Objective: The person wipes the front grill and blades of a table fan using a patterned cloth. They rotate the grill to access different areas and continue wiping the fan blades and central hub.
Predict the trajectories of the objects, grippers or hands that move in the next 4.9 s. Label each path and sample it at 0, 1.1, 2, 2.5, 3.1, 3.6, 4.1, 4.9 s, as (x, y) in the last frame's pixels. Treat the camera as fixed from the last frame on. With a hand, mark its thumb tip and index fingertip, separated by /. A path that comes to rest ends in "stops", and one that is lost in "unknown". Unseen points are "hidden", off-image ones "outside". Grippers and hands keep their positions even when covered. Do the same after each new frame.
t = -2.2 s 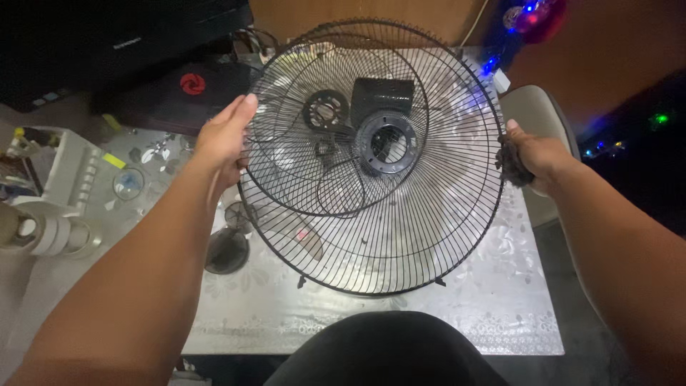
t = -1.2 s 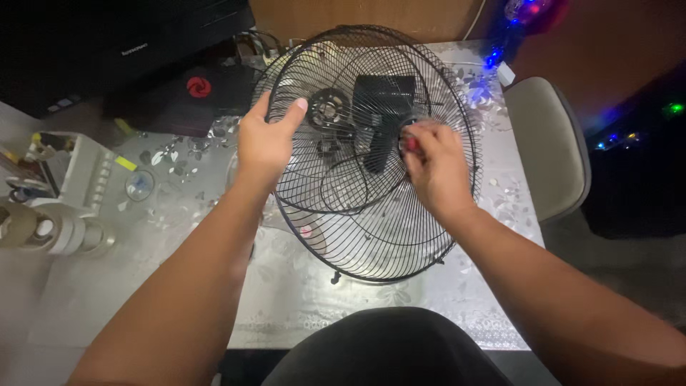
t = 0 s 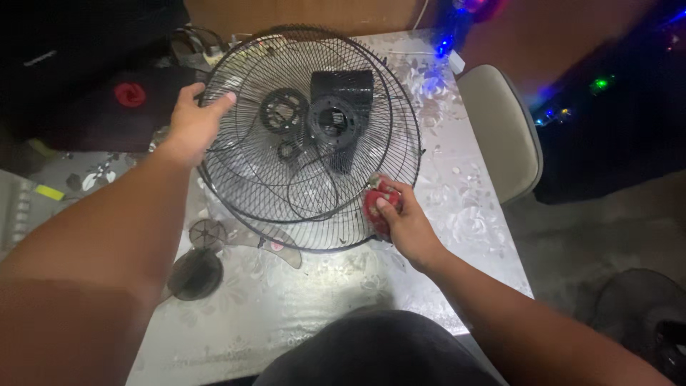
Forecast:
red floral cloth: (381, 208) (360, 231) (342, 270) (354, 261) (428, 213) (444, 216) (438, 230) (435, 247)
round dark fan center cap: (195, 274) (180, 266) (187, 266) (232, 278) (344, 240) (408, 229) (439, 233) (428, 238)
left hand: (231, 99)/(202, 87) (189, 255)/(153, 244) (187, 274)/(193, 282) (220, 279)/(225, 277) (304, 224)/(305, 223) (351, 219)/(351, 217) (383, 226)/(374, 228) (360, 208)/(351, 209)
right hand: (381, 201)/(382, 184) (370, 219)/(374, 205) (357, 257)/(359, 242) (381, 242)/(353, 238) (464, 204)/(448, 208) (489, 199)/(447, 192) (437, 213)/(428, 200) (437, 236)/(428, 188)

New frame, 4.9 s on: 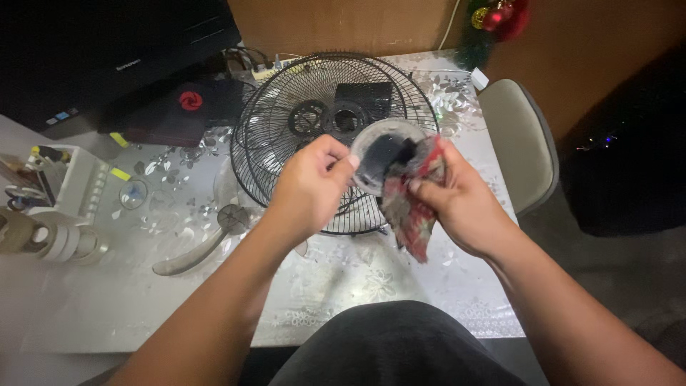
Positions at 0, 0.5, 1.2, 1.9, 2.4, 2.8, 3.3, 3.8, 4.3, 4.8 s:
red floral cloth: (414, 195) (433, 175) (411, 192) (427, 190) (416, 190) (447, 194) (433, 195) (444, 152) (416, 184) (446, 151)
round dark fan center cap: (387, 157) (393, 161) (374, 148) (386, 165) (380, 169) (367, 149) (374, 157) (391, 181) (388, 179) (452, 107)
left hand: (355, 158)/(351, 163) (365, 161)/(359, 168) (364, 159)/(356, 149) (375, 164)/(352, 137) (371, 166)/(370, 139) (354, 149)/(350, 131) (369, 153)/(366, 131) (383, 174)/(380, 126) (390, 163)/(385, 92) (427, 191)/(432, 191)
right hand: (415, 184)/(410, 150) (448, 151)/(438, 137) (426, 169)/(429, 137) (428, 167)/(415, 148) (423, 179)/(438, 126) (456, 159)/(454, 145) (427, 167)/(430, 162) (451, 122)/(423, 111) (412, 160)/(409, 159) (484, 118)/(469, 110)

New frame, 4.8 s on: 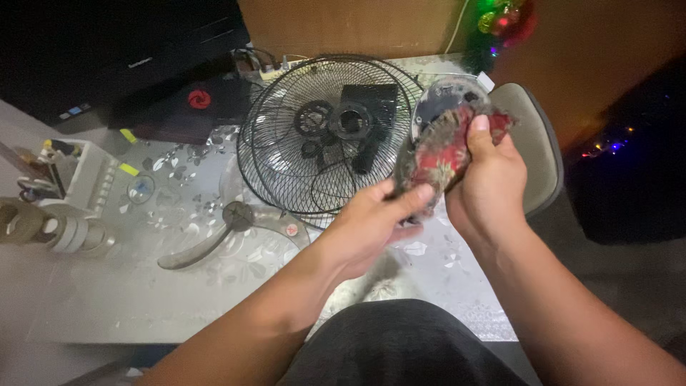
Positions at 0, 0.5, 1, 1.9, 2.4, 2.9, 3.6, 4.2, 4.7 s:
red floral cloth: (445, 154) (435, 150) (375, 135) (395, 155) (392, 166) (395, 170) (398, 174) (363, 161) (401, 176)
round dark fan center cap: (451, 110) (458, 97) (414, 114) (430, 166) (426, 172) (434, 166) (442, 153) (436, 163) (440, 189)
left hand: (426, 193)/(431, 194) (390, 160)/(401, 171) (381, 136)/(387, 125) (399, 147)/(405, 137) (390, 141)/(396, 135) (392, 142)/(402, 136) (378, 166)/(394, 148) (353, 121)/(374, 118) (409, 140)/(408, 144)
right hand: (482, 122)/(468, 114) (481, 113)/(464, 107) (422, 152)/(413, 144) (452, 140)/(439, 139) (430, 149)/(422, 134) (436, 135)/(433, 125) (460, 124)/(452, 120) (456, 129)/(447, 117) (437, 145)/(435, 137)

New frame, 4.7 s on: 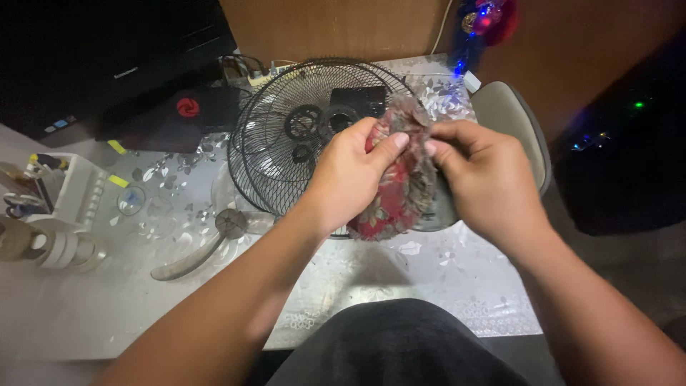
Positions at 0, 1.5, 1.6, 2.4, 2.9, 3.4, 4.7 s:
red floral cloth: (394, 175) (381, 195) (382, 194) (374, 199) (374, 190) (384, 198) (365, 182)
round dark fan center cap: (433, 188) (429, 185) (429, 185) (407, 155) (419, 147) (420, 157) (425, 156)
left hand: (401, 139)/(401, 142) (383, 161)/(382, 163) (382, 161)/(381, 162) (364, 164)/(371, 149) (361, 157)/(372, 146) (380, 171)/(388, 152) (343, 148)/(349, 129)
right hand: (429, 143)/(427, 136) (412, 148)/(410, 135) (419, 149)/(417, 138) (417, 129)/(431, 83) (437, 145)/(444, 108) (433, 151)/(438, 115) (443, 145)/(444, 110)

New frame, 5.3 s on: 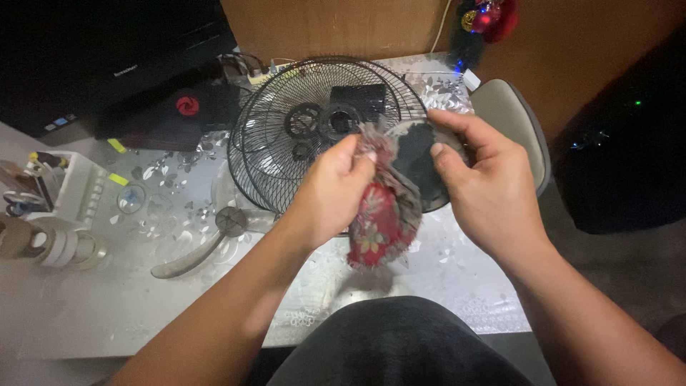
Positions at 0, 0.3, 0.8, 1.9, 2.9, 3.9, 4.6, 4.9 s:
red floral cloth: (382, 204) (387, 207) (395, 202) (375, 207) (350, 210) (355, 193) stops
round dark fan center cap: (422, 164) (426, 175) (423, 153) (403, 180) (382, 172) (399, 155) stops
left hand: (373, 156)/(390, 153) (386, 185)/(402, 142) (366, 156)/(385, 155) (365, 154)/(368, 173) (329, 164)/(349, 144) (347, 156)/(348, 157) (347, 156)/(351, 134) (345, 150)/(347, 142)
right hand: (435, 149)/(428, 119) (436, 154)/(428, 128) (441, 140)/(436, 108) (402, 165)/(402, 138) (370, 149)/(374, 126) (397, 130)/(401, 108) (388, 126)/(394, 109) (389, 124)/(396, 106)

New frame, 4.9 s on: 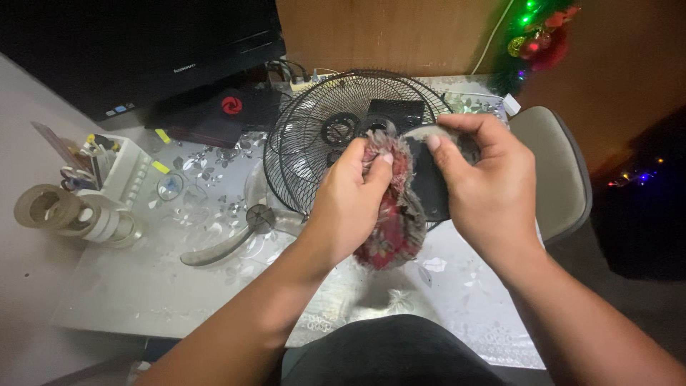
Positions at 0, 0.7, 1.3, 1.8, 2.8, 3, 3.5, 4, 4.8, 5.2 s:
red floral cloth: (391, 202) (388, 197) (392, 203) (404, 202) (396, 224) (381, 206) (363, 158) (422, 235) (402, 181) (466, 170)
round dark fan center cap: (437, 173) (439, 164) (440, 161) (462, 144) (443, 151) (435, 153) (428, 170) (445, 142) (370, 90) (358, 118)
left hand: (386, 161)/(388, 154) (393, 161)/(389, 142) (394, 163)/(390, 161) (395, 160)/(408, 160) (401, 175)/(406, 177) (391, 161)/(395, 166) (374, 128)/(363, 115) (395, 161)/(409, 167) (343, 111)/(365, 110) (350, 131)/(351, 128)
right hand: (434, 139)/(442, 122) (440, 133)/(452, 116) (444, 132)/(457, 115) (482, 117)/(497, 106) (448, 115)/(461, 108) (440, 123)/(449, 112) (439, 138)/(448, 125) (459, 122)/(483, 103) (415, 199)/(405, 192) (473, 159)/(464, 140)

